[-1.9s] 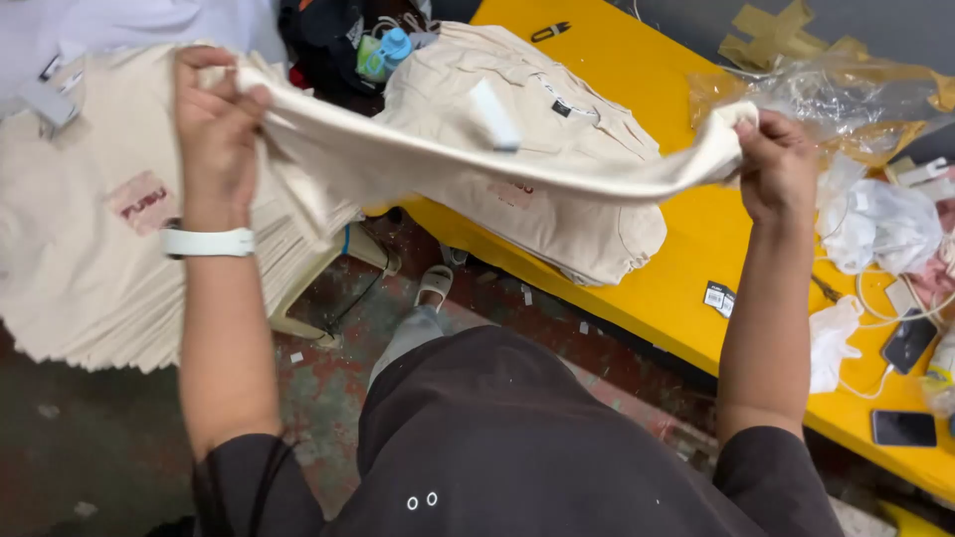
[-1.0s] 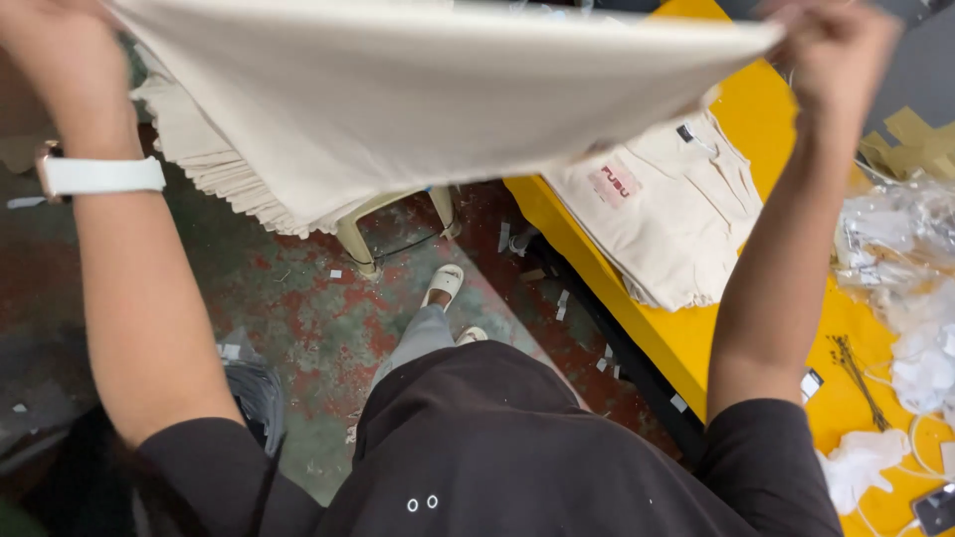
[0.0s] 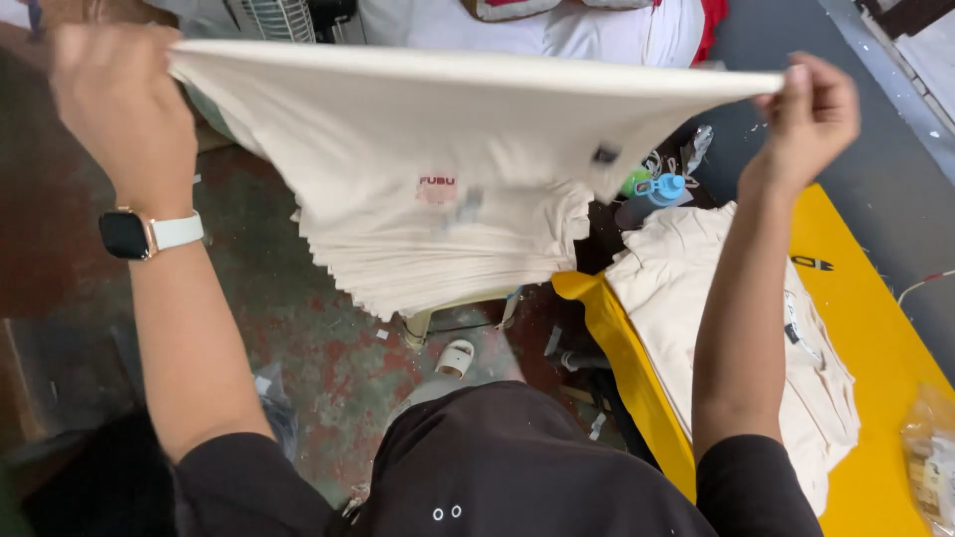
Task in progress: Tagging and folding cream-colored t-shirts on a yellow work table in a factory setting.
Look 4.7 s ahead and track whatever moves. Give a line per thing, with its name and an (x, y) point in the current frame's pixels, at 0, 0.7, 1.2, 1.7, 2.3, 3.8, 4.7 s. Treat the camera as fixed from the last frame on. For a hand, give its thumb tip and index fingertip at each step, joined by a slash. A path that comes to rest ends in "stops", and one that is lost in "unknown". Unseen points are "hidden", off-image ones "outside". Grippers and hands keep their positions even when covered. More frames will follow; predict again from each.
cream FUBU t-shirt: (455, 134) (438, 159) (420, 176) stops
small barcode tag: hidden hidden hidden outside (819, 533) outside outside
left hand: (136, 54)/(179, 40) (367, 212)/(374, 206) (634, 320)/(652, 317) (722, 397)/(729, 396) (821, 533)/(815, 526) outside outside
right hand: (796, 66)/(799, 61) (549, 326)/(551, 321) (693, 446)/(733, 448) outside outside outside outside

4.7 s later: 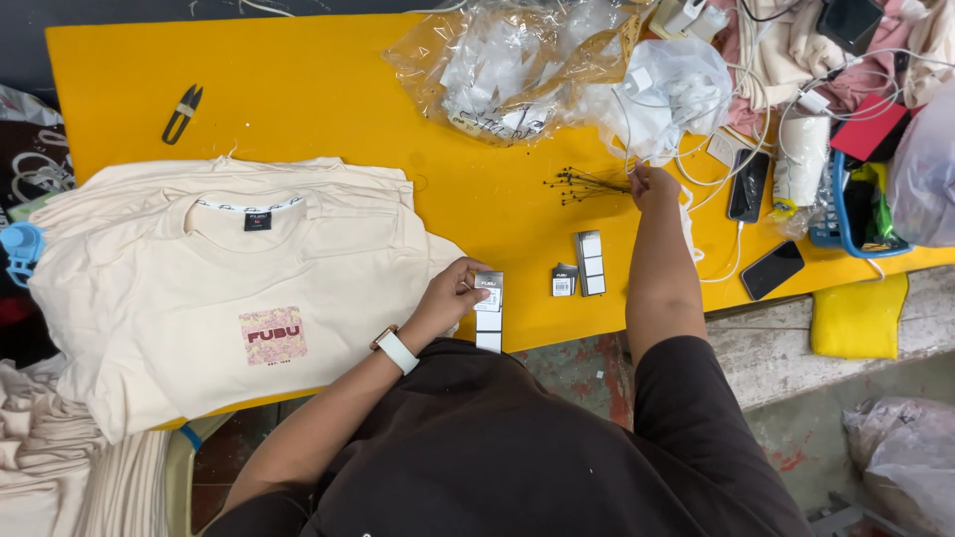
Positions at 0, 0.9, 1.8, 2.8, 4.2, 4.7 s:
small barcode tag: (488, 292) (476, 262) (480, 275) (407, 323) (201, 317) (195, 313)
long black-and-white hang tag: (488, 321) (480, 292) (484, 304) (412, 346) (221, 336) (224, 343)
thin black tag string: hidden hidden (657, 185) (417, 246) (171, 318) (174, 319)
left hand: (486, 293)/(487, 271) (475, 260)/(472, 243) (480, 279)/(479, 257) (399, 331)/(399, 305) (183, 322)/(170, 305) (181, 325)/(167, 307)
right hand: (636, 162)/(645, 169) (637, 38)/(630, 53) (621, 155)/(632, 160) (414, 269)/(405, 260) (177, 321)/(174, 317) (175, 318)/(172, 322)

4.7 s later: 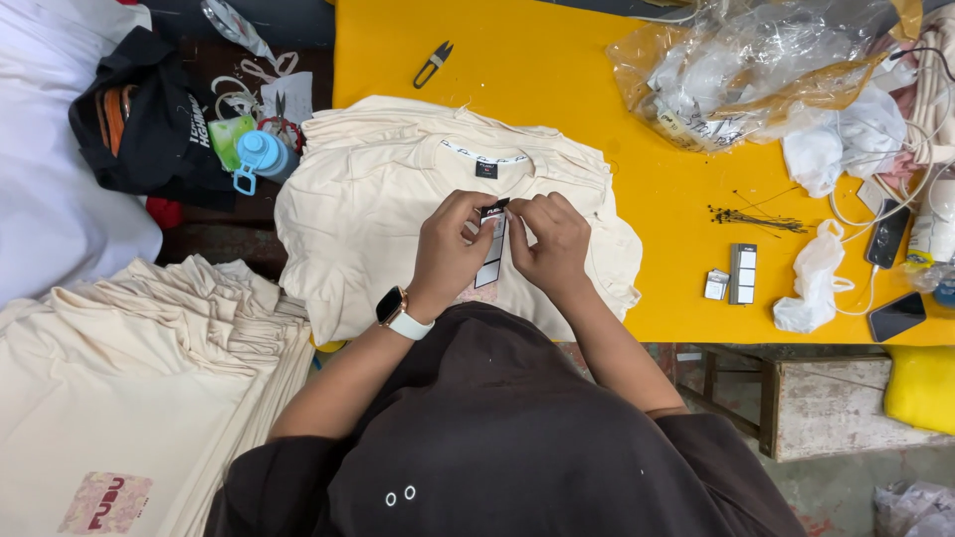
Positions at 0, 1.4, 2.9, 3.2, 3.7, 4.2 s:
long black-and-white hang tag: (489, 254) (484, 229) (484, 249) stops
thin black tag string: (509, 210) (496, 211) (502, 169) (506, 172) (499, 174) (506, 181)
left hand: (490, 222)/(494, 201) (480, 221)/(489, 202) (479, 208)/(483, 186) (485, 174)/(483, 179) (487, 168)/(485, 173) (486, 233)/(499, 233)
right hand: (510, 209)/(506, 213) (501, 216)/(498, 219) (504, 167)/(508, 163) (516, 180)/(516, 160) (507, 174)/(505, 160) (509, 186)/(515, 162)

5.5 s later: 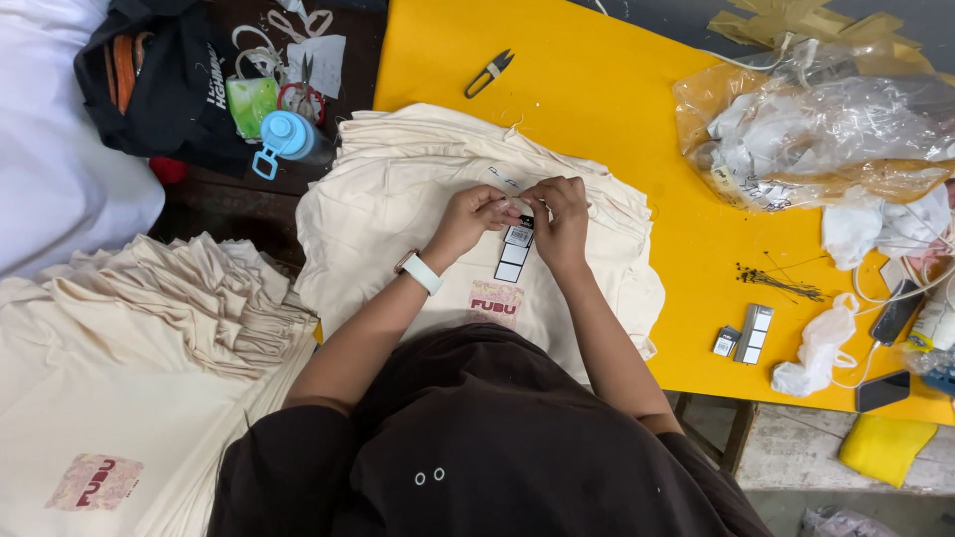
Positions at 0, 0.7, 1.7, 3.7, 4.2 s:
cream FUBU t-shirt: (485, 261) (485, 261) (490, 260) (360, 405) (316, 463)
thin black tag string: (518, 201) (526, 209) (537, 204) hidden hidden
left hand: (508, 202)/(513, 204) (516, 208)/(520, 211) (298, 336)/(294, 333) outside outside
right hand: (526, 194)/(523, 197) (518, 204)/(522, 210) (625, 371)/(638, 371) (505, 398)/(498, 391) (429, 534)/outside

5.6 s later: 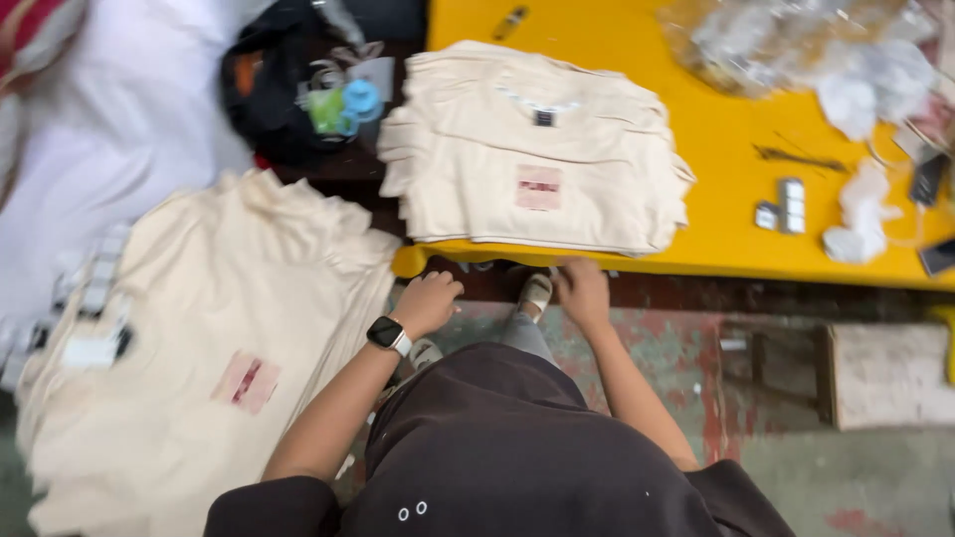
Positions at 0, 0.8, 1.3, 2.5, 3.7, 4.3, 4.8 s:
small barcode tag: (766, 216) (792, 200) (765, 163) (783, 155) (765, 116) (726, 126) (652, 140)
long black-and-white hang tag: (792, 206) (792, 206) (792, 206) (777, 185) (728, 157) (703, 163) (635, 179)
thin black tag string: hidden hidden hidden hidden (916, 52) (737, 127) (721, 145)
left hand: (455, 309)/(456, 293) (617, 209)/(616, 201) (733, 176)/(716, 188) (761, 168)/(749, 171) (739, 132)/(739, 116) (710, 132)/(711, 118) (646, 148)/(647, 134)
right hand: (554, 281)/(556, 264) (760, 219)/(777, 214) (743, 191)/(752, 194) (793, 160)/(796, 154) (915, 55)/(913, 55) (738, 128)/(734, 125) (661, 145)/(659, 147)

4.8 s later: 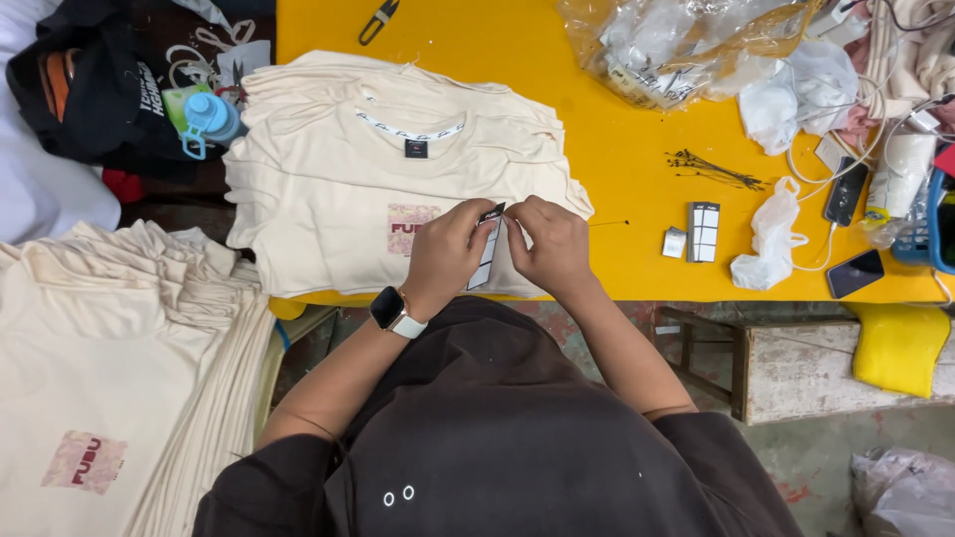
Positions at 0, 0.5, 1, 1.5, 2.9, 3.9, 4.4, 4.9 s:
small barcode tag: (491, 219) (445, 222) (422, 201) (425, 192) (425, 206) (425, 206) (436, 194) (408, 174)
long black-and-white hang tag: (483, 254) (441, 243) (412, 234) (414, 227) (408, 224) (408, 224) (425, 206) (400, 196)
thin black tag string: (575, 222) (452, 223) (430, 195) (429, 183) (432, 142) (433, 135) (427, 143) (405, 146)
left hand: (492, 220)/(493, 205) (432, 224)/(437, 216) (414, 201)/(416, 185) (416, 189)/(418, 175) (413, 161)/(415, 153) (416, 147)/(415, 148) (434, 220)/(434, 221) (402, 160)/(401, 154)
right hand: (509, 218)/(507, 220) (449, 226)/(450, 226) (431, 197)/(435, 200) (430, 180)/(429, 180) (443, 148)/(437, 139) (437, 160)/(439, 129) (419, 153)/(420, 126) (393, 135)/(392, 133)

